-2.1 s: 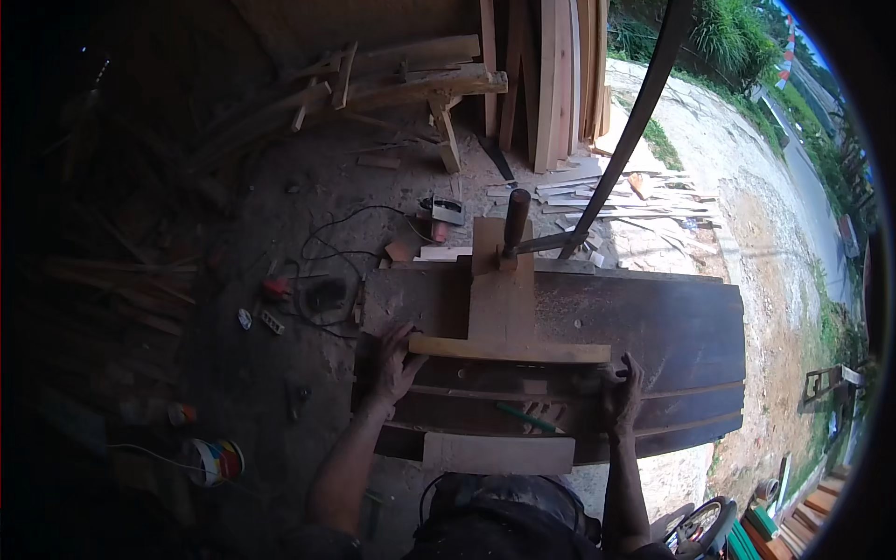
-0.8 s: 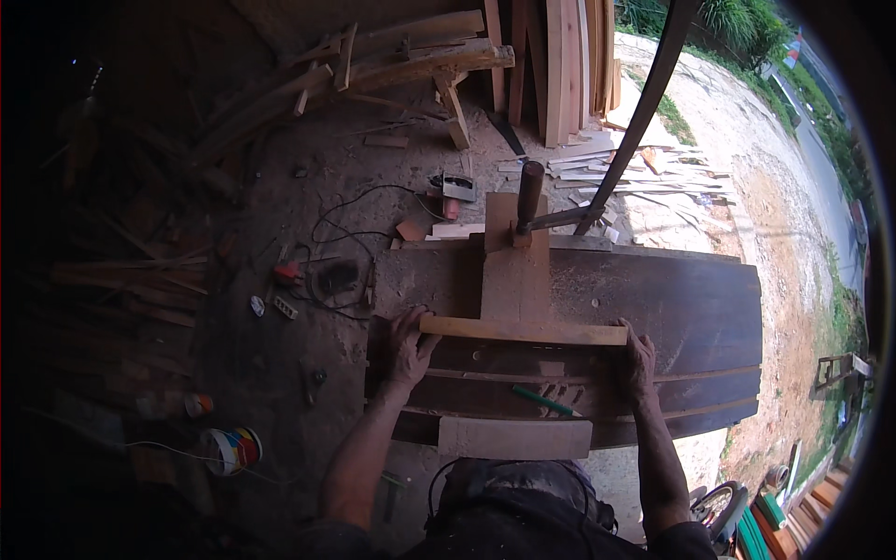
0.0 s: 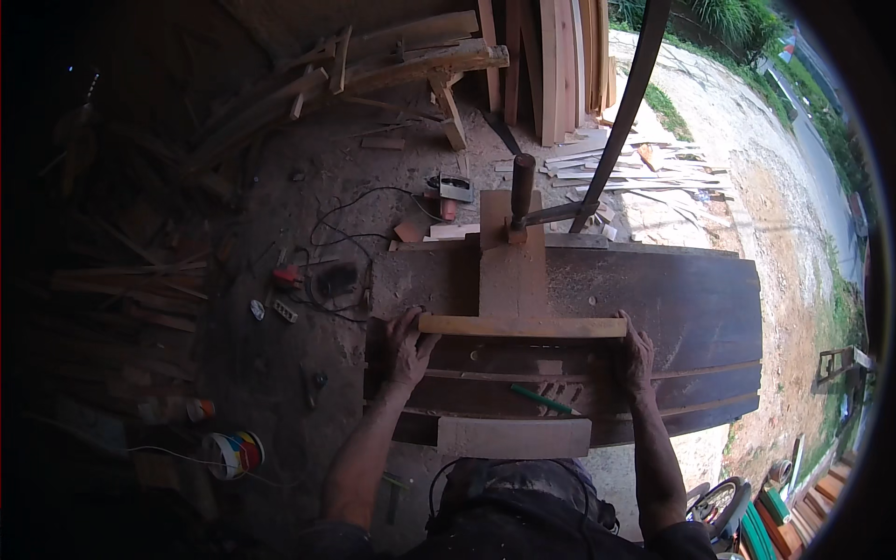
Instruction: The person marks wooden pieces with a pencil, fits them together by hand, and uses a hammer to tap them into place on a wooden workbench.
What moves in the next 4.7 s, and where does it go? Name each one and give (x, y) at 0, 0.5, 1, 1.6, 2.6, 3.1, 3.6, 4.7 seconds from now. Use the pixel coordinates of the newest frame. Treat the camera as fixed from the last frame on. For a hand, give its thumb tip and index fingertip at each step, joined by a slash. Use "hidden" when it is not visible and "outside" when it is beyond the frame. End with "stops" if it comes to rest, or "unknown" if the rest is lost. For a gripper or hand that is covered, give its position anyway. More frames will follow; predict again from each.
pale wooden board with slotted end: (514, 437) (514, 437) (514, 437) (514, 437) (514, 437) (514, 437) (514, 437) (438, 404)
left hand: (438, 334)/(427, 316) (438, 333)/(427, 314) (439, 331)/(428, 314) (438, 332)/(429, 315) (438, 330)/(429, 315) (438, 327)/(426, 313) (439, 325)/(427, 311) (376, 405)/(370, 381)
right hand: (616, 344)/(625, 312) (616, 339)/(626, 309) (617, 339)/(625, 309) (615, 338)/(627, 307) (615, 338)/(626, 305) (612, 338)/(622, 307) (613, 336)/(632, 301) (510, 427)/(496, 396)

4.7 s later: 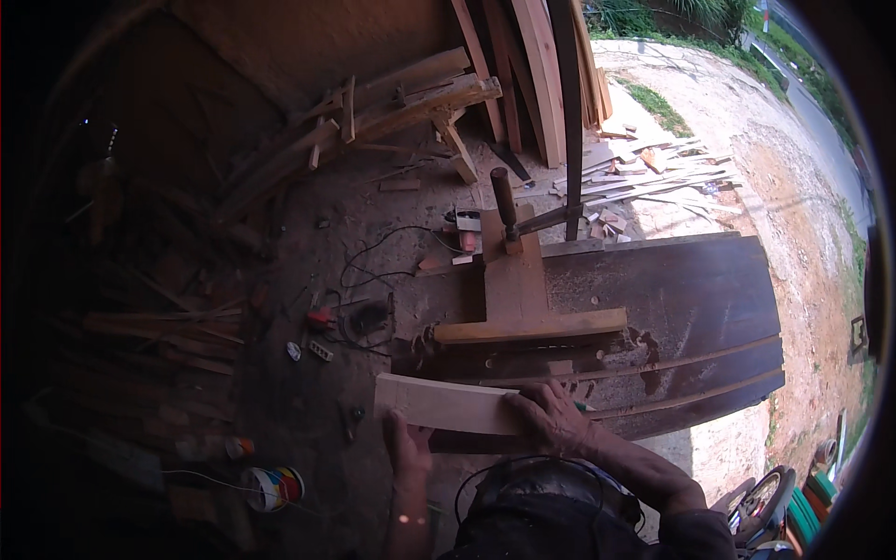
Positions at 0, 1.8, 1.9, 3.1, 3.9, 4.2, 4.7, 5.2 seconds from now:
pale wooden board with slotted end: (455, 406) (449, 365) (452, 363) (459, 375) (454, 369) (456, 366) (455, 365) (458, 359)
left hand: (400, 412)/(397, 394) (473, 365)/(444, 335) (472, 361)/(443, 332) (462, 355)/(446, 334) (456, 357)/(444, 335) (458, 354)/(446, 335) stops
right hand: (526, 425)/(508, 394) (624, 363)/(634, 334) (624, 363)/(635, 335) (631, 361)/(636, 344) (630, 338)/(630, 312) (626, 352)/(633, 326) (609, 352)/(619, 317) (613, 346)/(620, 311)

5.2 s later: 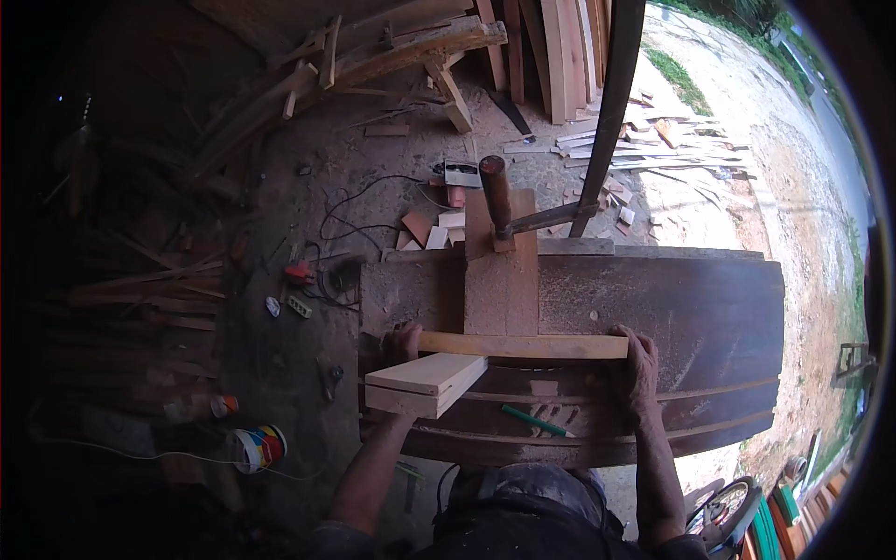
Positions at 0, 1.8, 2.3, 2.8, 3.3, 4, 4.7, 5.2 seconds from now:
pale wooden board with slotted end: (427, 381) hidden (456, 357) (456, 357) (431, 372) (420, 384) stops
hammer with green handle: hidden (418, 461) (376, 456) (444, 455) (666, 420) (650, 185) (506, 169) (507, 154)
left hand: (438, 353)/(421, 328) (429, 464)/(424, 470) (390, 469)/(387, 468) (420, 481)/(431, 464) (455, 370)/(396, 325) (444, 360)/(424, 331) stops
right hand: (607, 363)/(622, 327) (467, 367)/(457, 346) (407, 426)/(408, 406) (428, 474)/(431, 443) (654, 421)/(675, 392) (657, 206)/(656, 180) (520, 175)/(508, 170) (518, 162)/(502, 149)

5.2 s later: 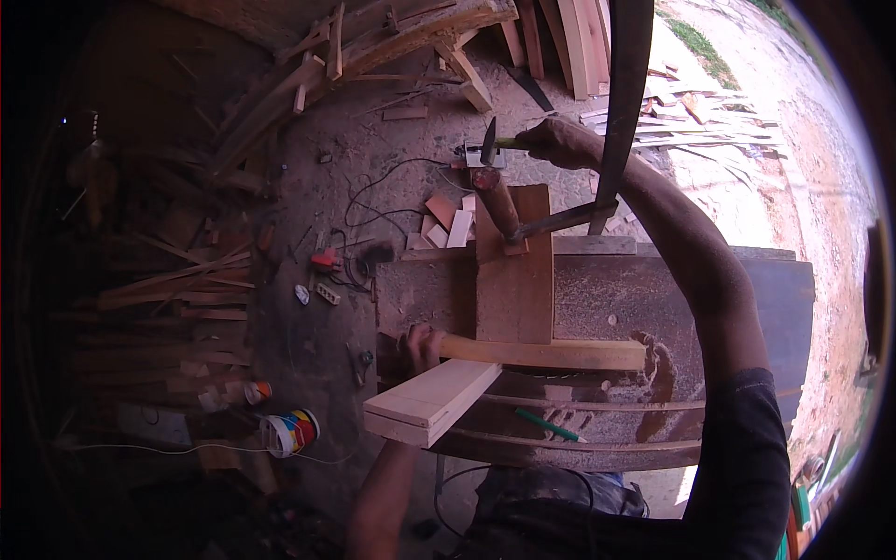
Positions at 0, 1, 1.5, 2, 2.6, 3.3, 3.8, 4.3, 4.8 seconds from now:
pale wooden board with slotted end: (433, 398) (441, 379) (425, 377) (424, 382) (422, 379) (434, 373) stops
hammer with green handle: (518, 143) (724, 330) (713, 341) (710, 348) (707, 349) (710, 344) (698, 351) stops
right hand: (530, 151)/(512, 138) (719, 341)/(727, 313) (711, 363)/(720, 330) (707, 372)/(713, 340) (707, 371)/(712, 339) (707, 363)/(717, 331) (704, 356)/(706, 332) (622, 386)/(607, 363) (599, 375)/(587, 359)

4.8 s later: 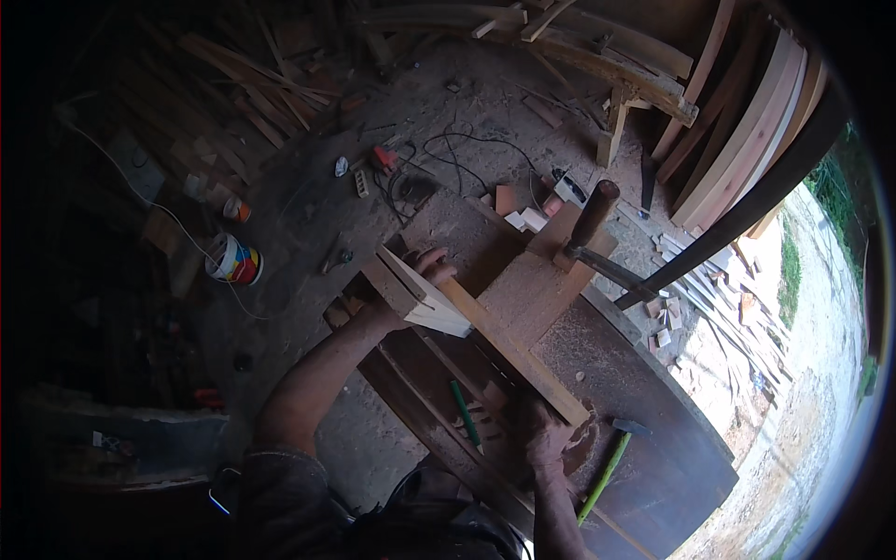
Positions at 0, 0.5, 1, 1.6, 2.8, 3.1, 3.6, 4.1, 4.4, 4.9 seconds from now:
pale wooden board with slotted end: (419, 295) (419, 298) (418, 297) (428, 293) (598, 456) (592, 472) (578, 476) (565, 483) (562, 466) (559, 471)
left hand: (444, 308)/(448, 271) (446, 308)/(450, 271) (449, 310)/(451, 273) (451, 314)/(450, 271) (442, 313)/(431, 263) (440, 311)/(429, 262) (437, 315)/(426, 266) (433, 313)/(423, 265) (423, 303)/(419, 260) (432, 288)/(440, 269)
right hand: (530, 413)/(532, 392) (526, 416)/(528, 392) (525, 418)/(527, 393) (476, 367)/(498, 321) (561, 448)/(585, 429) (558, 447)/(579, 433) (551, 448)/(573, 433) (549, 449)/(566, 435) (552, 441)/(565, 424) (547, 448)/(563, 433)

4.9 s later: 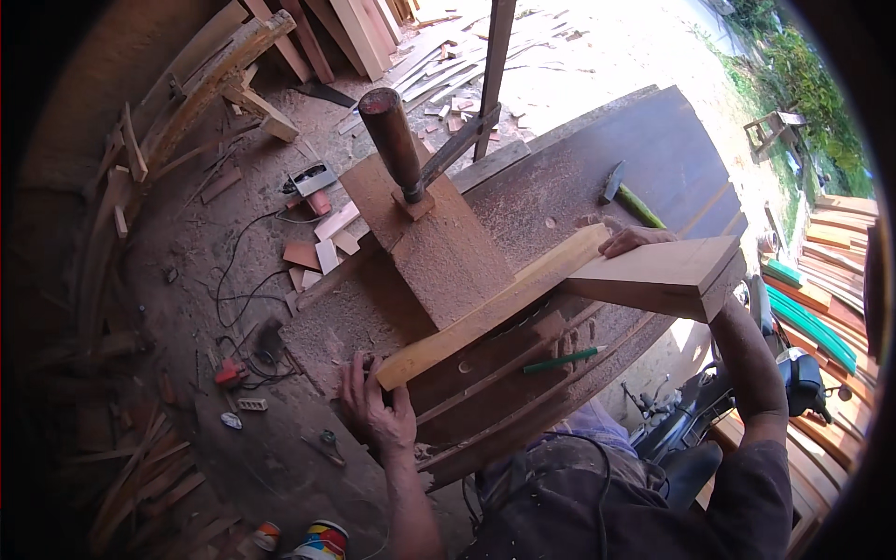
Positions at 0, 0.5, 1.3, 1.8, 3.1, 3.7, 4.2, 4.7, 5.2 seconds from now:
pale wooden board with slotted end: (655, 276) (656, 281) (653, 278) (653, 280) (639, 212) (640, 228) (703, 282) (656, 274) (659, 275)
right hand: (630, 285)/(611, 261) (629, 294)/(611, 263) (631, 285)/(610, 262) (629, 281)/(610, 262) (626, 230)/(613, 202) (624, 238)/(611, 203) (679, 283)/(671, 259) (627, 284)/(614, 260) (613, 277)/(605, 260)

